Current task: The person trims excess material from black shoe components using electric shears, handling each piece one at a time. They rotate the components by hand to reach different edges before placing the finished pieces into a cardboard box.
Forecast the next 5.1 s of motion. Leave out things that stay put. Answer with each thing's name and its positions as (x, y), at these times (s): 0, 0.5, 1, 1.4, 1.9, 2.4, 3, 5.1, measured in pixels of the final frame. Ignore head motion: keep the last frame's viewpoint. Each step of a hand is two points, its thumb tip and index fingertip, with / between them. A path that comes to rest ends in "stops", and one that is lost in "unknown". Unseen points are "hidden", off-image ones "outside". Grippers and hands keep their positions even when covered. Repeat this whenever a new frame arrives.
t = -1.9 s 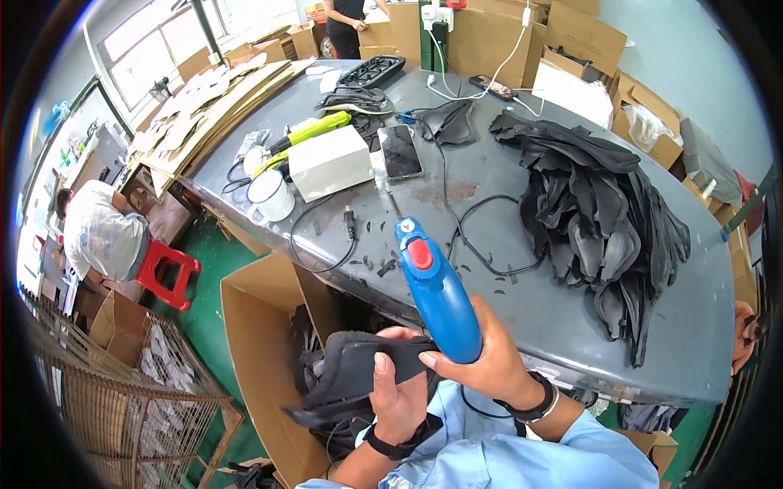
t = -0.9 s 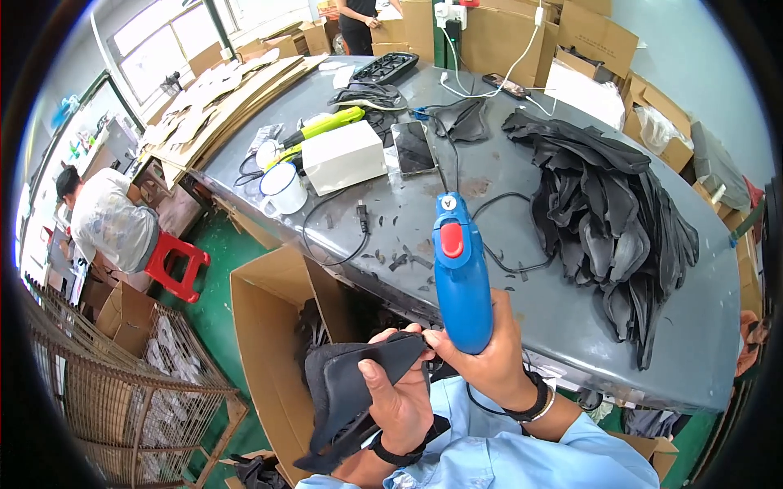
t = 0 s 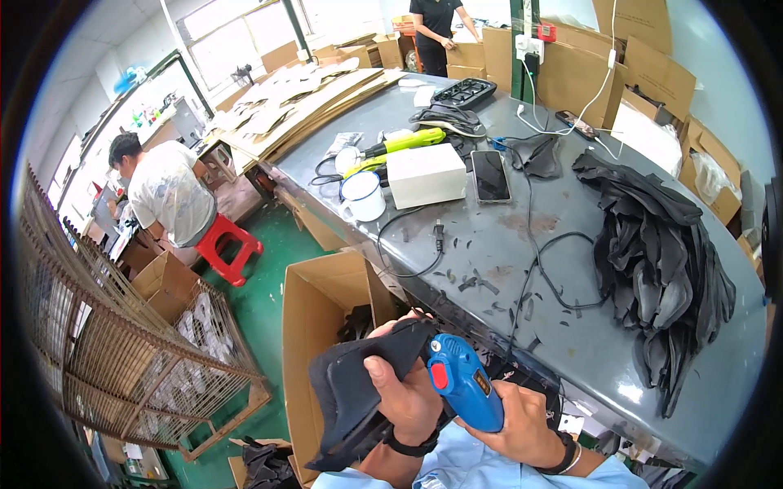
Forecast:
blue electric shears: (465, 380) (470, 382) (472, 387) (471, 386) (470, 392) (474, 397) (459, 398) (464, 403)
black shoe component: (355, 381) (343, 360) (343, 374) (341, 375) (336, 309) (383, 347) (381, 355) (339, 348)
left hand: (360, 367)/(394, 321) (401, 338)/(399, 313) (393, 348)/(376, 320) (414, 347)/(405, 324) (421, 356)/(426, 329) (454, 356)/(457, 340) (369, 350)/(398, 305) (427, 380)/(441, 357)
right hand: (458, 422)/(490, 385) (472, 421)/(497, 387) (470, 428)/(496, 391) (467, 432)/(494, 389) (481, 429)/(494, 390) (473, 446)/(490, 401) (473, 443)/(482, 393) (481, 438)/(487, 404)

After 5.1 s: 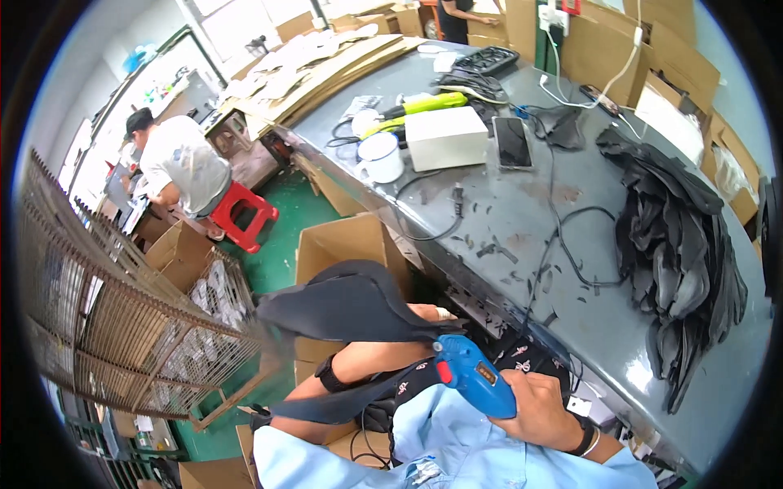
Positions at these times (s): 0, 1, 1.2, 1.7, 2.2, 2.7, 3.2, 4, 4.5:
blue electric shears: (475, 375) (481, 362) (479, 361) (478, 361) (479, 372) (549, 276) (507, 342) (498, 352) (492, 360)
black shoe component: (349, 312) (381, 323) (385, 328) (387, 326) (416, 345) (461, 343) (390, 310) (371, 292) (374, 286)
left hand: (438, 349)/(454, 325) (399, 313)/(377, 282) (410, 322)/(383, 290) (420, 322)/(406, 293) (440, 364)/(460, 324) (473, 360)/(485, 347) (391, 318)/(396, 293) (385, 308)/(394, 285) (430, 316)/(436, 301)
right hand: (489, 414)/(498, 378) (482, 406)/(504, 369) (478, 409)/(502, 370) (489, 400)/(503, 364) (488, 415)/(503, 370) (521, 336)/(543, 298) (494, 386)/(528, 349) (505, 391)/(523, 355) (501, 395)/(517, 360)

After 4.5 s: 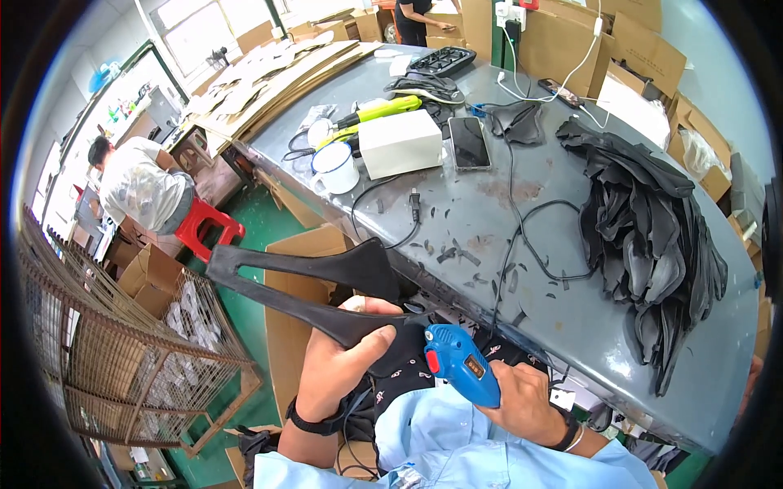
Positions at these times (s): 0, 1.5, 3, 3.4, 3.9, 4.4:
blue electric shears: (462, 364) (515, 346) (536, 281) (532, 275) (525, 267) (543, 260)
black shoe component: hidden hidden (461, 312) (452, 309) (454, 324) (445, 311)
left hand: (389, 329)/(395, 312) (571, 193)/(561, 204) (482, 338)/(466, 311) (475, 331)/(473, 312) (466, 340)/(457, 321) (459, 337)/(454, 314)
right hand: (476, 398)/(488, 363) (498, 379)/(532, 351) (497, 333)/(539, 301) (502, 327)/(541, 296) (500, 317)/(536, 288) (511, 306)/(532, 284)

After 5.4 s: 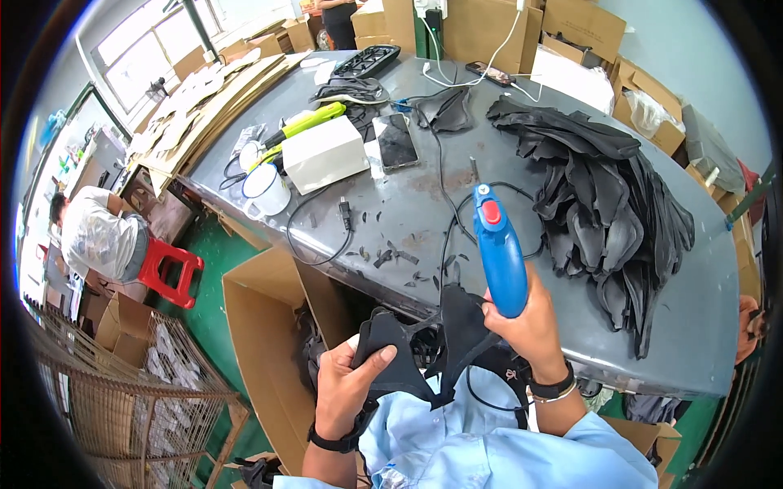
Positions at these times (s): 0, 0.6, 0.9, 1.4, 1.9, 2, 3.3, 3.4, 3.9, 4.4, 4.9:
blue electric shears: (500, 253) (407, 359) (404, 364) (402, 364) (459, 254) (465, 250) (412, 350) (408, 360) (404, 363) (408, 359) (413, 360)
black shoe component: (422, 348) (339, 308) (340, 310) (366, 303) (402, 345) (398, 358) (273, 381) (271, 388) (277, 392) (252, 375) (249, 365)
left hand: (392, 351)/(391, 343) (325, 340)/(308, 313) (328, 345)/(304, 322) (350, 347)/(334, 322) (392, 386)/(378, 369) (458, 400)/(455, 397) (272, 373)/(280, 310) (269, 379)/(272, 316) (283, 374)/(285, 319) (294, 341)/(301, 308) (288, 339)/(282, 309)
right hand: (482, 305)/(502, 272) (416, 398)/(434, 360) (414, 404)/(430, 366) (412, 409)/(430, 366) (435, 318)/(460, 275) (437, 323)/(458, 275) (416, 396)/(439, 354) (415, 403)/(435, 360) (420, 403)/(431, 364) (429, 401)/(434, 357) (431, 400)/(437, 358)

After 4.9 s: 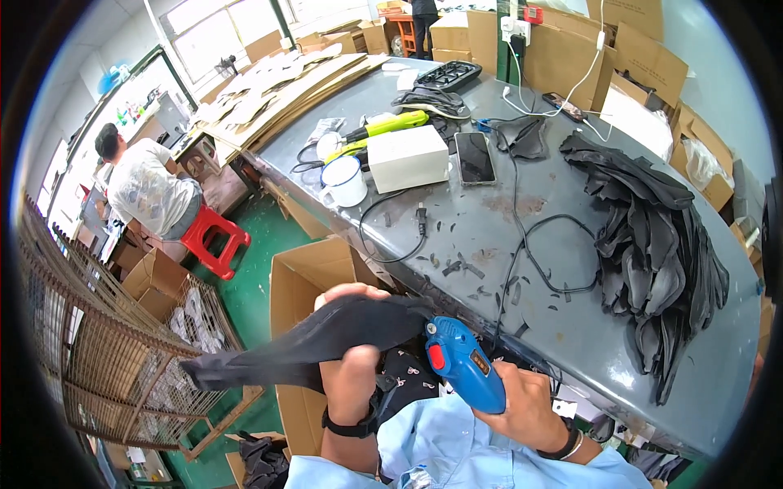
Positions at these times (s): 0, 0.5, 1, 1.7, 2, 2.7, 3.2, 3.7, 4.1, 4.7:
blue electric shears: (466, 364) (462, 367) (459, 367) (456, 372) (471, 351) (465, 364) (461, 368) (466, 373) (454, 382) (450, 381)
black shoe component: (321, 340) (322, 359) (306, 318) (366, 324) (388, 332) (359, 366) (362, 373) (316, 360) (290, 339) (320, 346)
left hand: (371, 321)/(366, 292) (390, 323)/(374, 300) (407, 328)/(404, 306) (445, 332)/(444, 319) (460, 370)/(457, 346) (360, 325)/(353, 298) (394, 334)/(385, 307) (386, 345)/(398, 323) (393, 353)/(404, 334) (392, 358)/(401, 326)
right hand: (473, 406)/(490, 365) (465, 410)/(487, 371) (473, 407)/(486, 372) (461, 423)/(475, 377) (465, 404)/(491, 355) (464, 408)/(490, 365) (469, 410)/(483, 369) (481, 407)/(490, 373) (478, 415)/(481, 380) (470, 415)/(476, 382)

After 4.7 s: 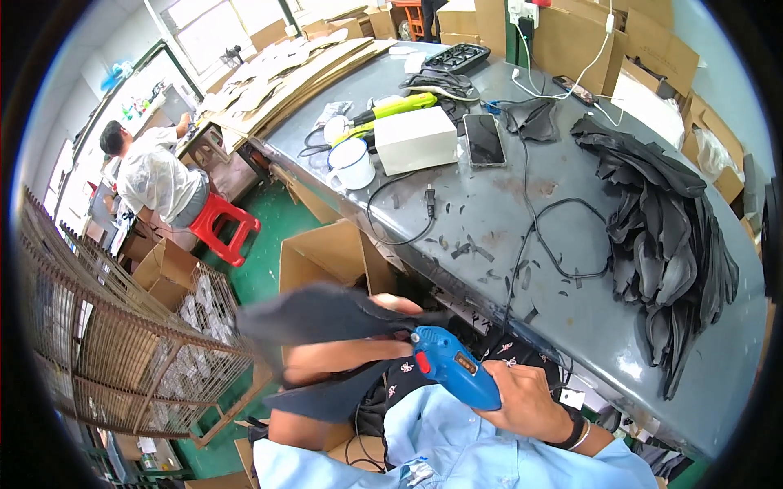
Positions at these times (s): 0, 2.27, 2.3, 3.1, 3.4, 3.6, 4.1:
blue electric shears: (456, 367) (471, 339) (474, 328) (480, 338) (470, 344) (469, 345) (472, 355)
black shoe component: (324, 330) (424, 363) (430, 366) (356, 315) (354, 329) (354, 317) (347, 302)
left hand: (397, 342)/(406, 310) (436, 376)/(452, 332) (447, 386)/(461, 334) (358, 338)/(366, 300) (365, 345)/(369, 308) (359, 340)/(368, 305) (358, 325)/(368, 300)
right hand: (476, 403)/(483, 368) (466, 392)/(489, 347) (463, 384)/(492, 337) (466, 383)/(500, 343) (461, 390)/(495, 351) (462, 392)/(495, 352) (480, 390)/(498, 359)

